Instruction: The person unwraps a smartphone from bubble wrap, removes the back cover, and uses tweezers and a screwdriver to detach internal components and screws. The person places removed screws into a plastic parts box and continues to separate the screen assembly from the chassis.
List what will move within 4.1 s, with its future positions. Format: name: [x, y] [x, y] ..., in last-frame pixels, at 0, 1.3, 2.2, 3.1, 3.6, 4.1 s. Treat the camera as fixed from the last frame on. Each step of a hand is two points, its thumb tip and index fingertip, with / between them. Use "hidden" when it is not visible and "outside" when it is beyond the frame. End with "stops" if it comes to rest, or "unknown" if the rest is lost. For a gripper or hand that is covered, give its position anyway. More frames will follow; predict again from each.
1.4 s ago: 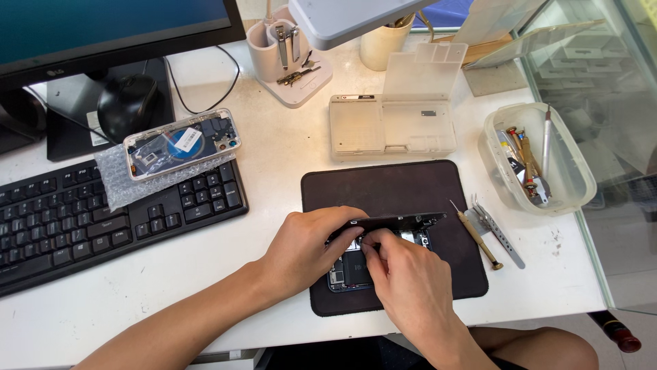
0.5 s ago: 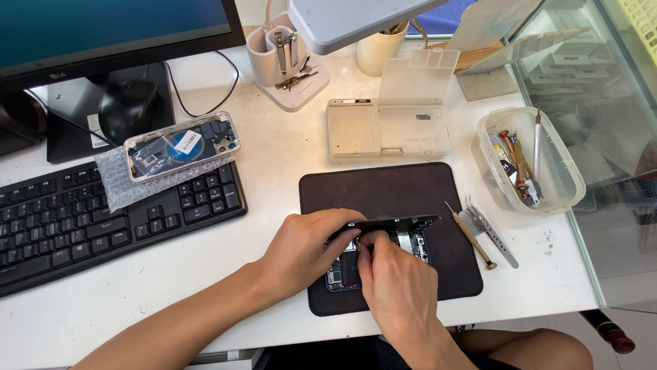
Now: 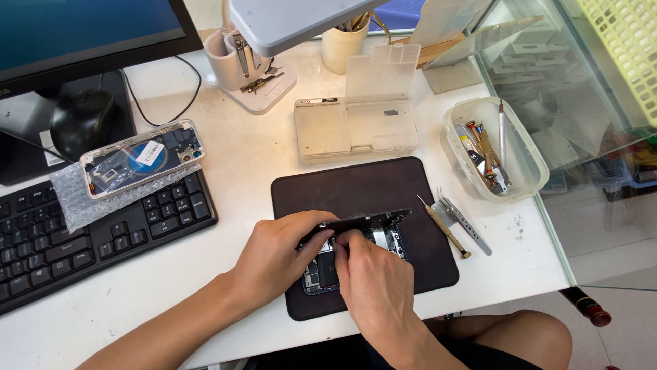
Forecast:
right hand: [338, 247]/[348, 246] [337, 247]/[344, 245] [335, 248]/[344, 246] [474, 125]/[477, 124] [482, 137]/[484, 134] [478, 133]/[481, 127]

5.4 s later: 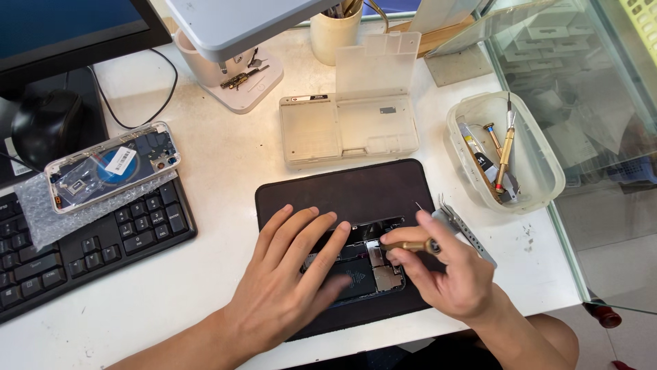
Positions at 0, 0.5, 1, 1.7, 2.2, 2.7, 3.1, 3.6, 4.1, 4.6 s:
gold screwdriver with red cap: [409, 246] [393, 241] [394, 239] [374, 243] [376, 241] [378, 239] [378, 239] [382, 244] [405, 249] [394, 238]
left hand: [345, 286]/[344, 226] [363, 320]/[340, 224] [361, 313]/[341, 223] [355, 295]/[342, 220] [352, 292]/[341, 220] [351, 288]/[341, 219] [349, 286]/[339, 218] [350, 286]/[347, 222] [352, 282]/[347, 250] [345, 277]/[346, 244]
right hand: [399, 249]/[424, 207] [385, 246]/[397, 218] [384, 245]/[397, 214] [371, 245]/[364, 224] [364, 252]/[351, 235] [376, 245]/[371, 221] [382, 250]/[375, 227] [369, 255]/[379, 228] [394, 253]/[425, 212] [383, 241]/[398, 212]

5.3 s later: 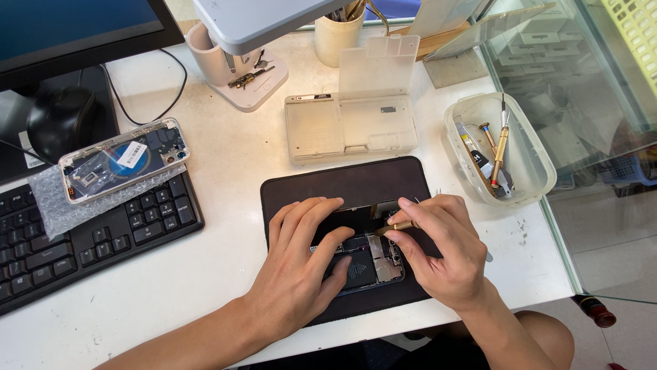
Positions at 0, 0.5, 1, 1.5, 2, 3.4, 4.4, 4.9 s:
gold screwdriver with red cap: [397, 226] [398, 226] [398, 226] [398, 226] [397, 226] [417, 231] [423, 246] [552, 155]
right hand: [388, 232]/[402, 199] [387, 233]/[401, 201] [386, 232]/[401, 200] [386, 231]/[401, 199] [386, 232]/[400, 197] [416, 232]/[436, 192] [426, 243]/[443, 218] [553, 152]/[587, 116]

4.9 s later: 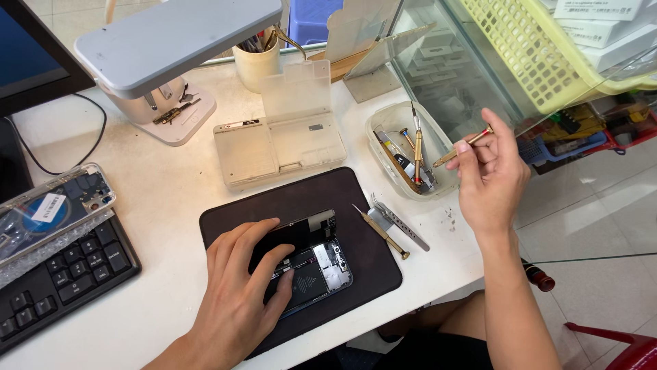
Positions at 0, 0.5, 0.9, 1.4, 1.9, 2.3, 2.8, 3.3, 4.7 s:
gold screwdriver with red cap: [462, 148] [467, 150] [467, 153] [459, 159] [452, 163] [451, 160] [447, 161] [442, 162] [435, 164]
left hand: [292, 278]/[289, 251] [292, 278]/[291, 250] [292, 279]/[291, 253] [290, 279]/[290, 252] [290, 280]/[289, 253] [289, 279]/[288, 252] [289, 278]/[289, 253] [289, 277]/[289, 252] [291, 278]/[283, 231]
right hand: [462, 145]/[482, 111] [468, 147]/[493, 114] [464, 148]/[484, 124] [456, 154]/[468, 139] [451, 161]/[449, 145] [442, 168]/[448, 146] [442, 158]/[442, 151] [440, 162]/[444, 151] [436, 156]/[428, 128]

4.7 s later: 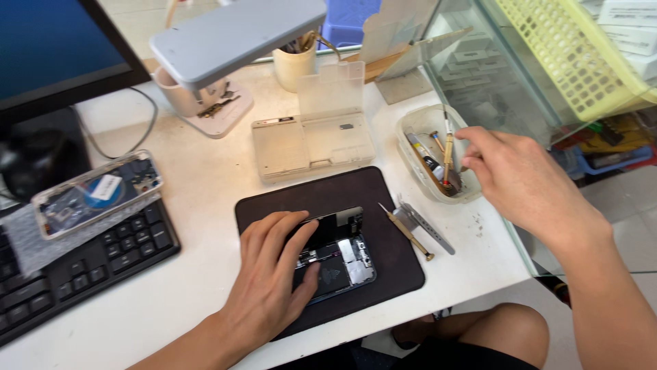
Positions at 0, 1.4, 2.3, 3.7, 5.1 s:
gold screwdriver with red cap: [465, 168] [462, 158] [472, 160] [365, 240] [349, 257]
left hand: [316, 270]/[313, 223] [335, 290]/[311, 214] [332, 290]/[310, 214] [337, 298]/[310, 213] [337, 298]/[311, 214]
right hand: [467, 159]/[460, 131] [464, 147]/[464, 129] [473, 144]/[476, 140] [359, 246]/[364, 214] [338, 267]/[354, 257]

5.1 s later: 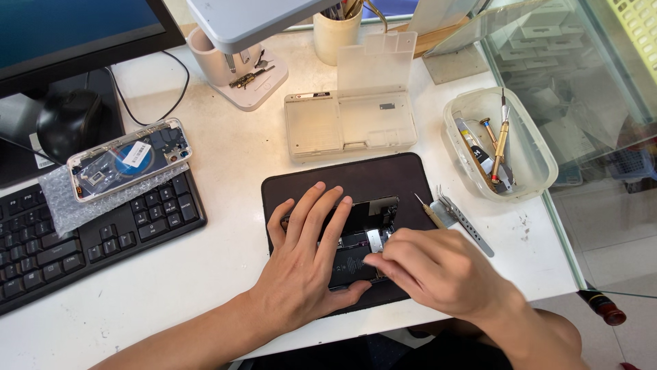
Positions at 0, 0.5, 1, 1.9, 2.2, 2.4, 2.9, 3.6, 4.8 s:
gold screwdriver with red cap: [384, 253] [378, 249] [372, 246] [395, 220] [414, 235] [408, 234] hidden hidden [423, 215]
left hand: [366, 293]/[346, 203] [370, 285]/[346, 205] [363, 279]/[353, 221] [355, 256]/[347, 246] [352, 254]/[341, 251] stops
right hand: [371, 263]/[390, 254] [363, 256]/[372, 233] [371, 267]/[365, 223] [388, 233]/[406, 187] [406, 236]/[430, 202] [399, 240]/[414, 208] [377, 251]/[391, 232] [379, 254]/[369, 215] [412, 215]/[440, 179]

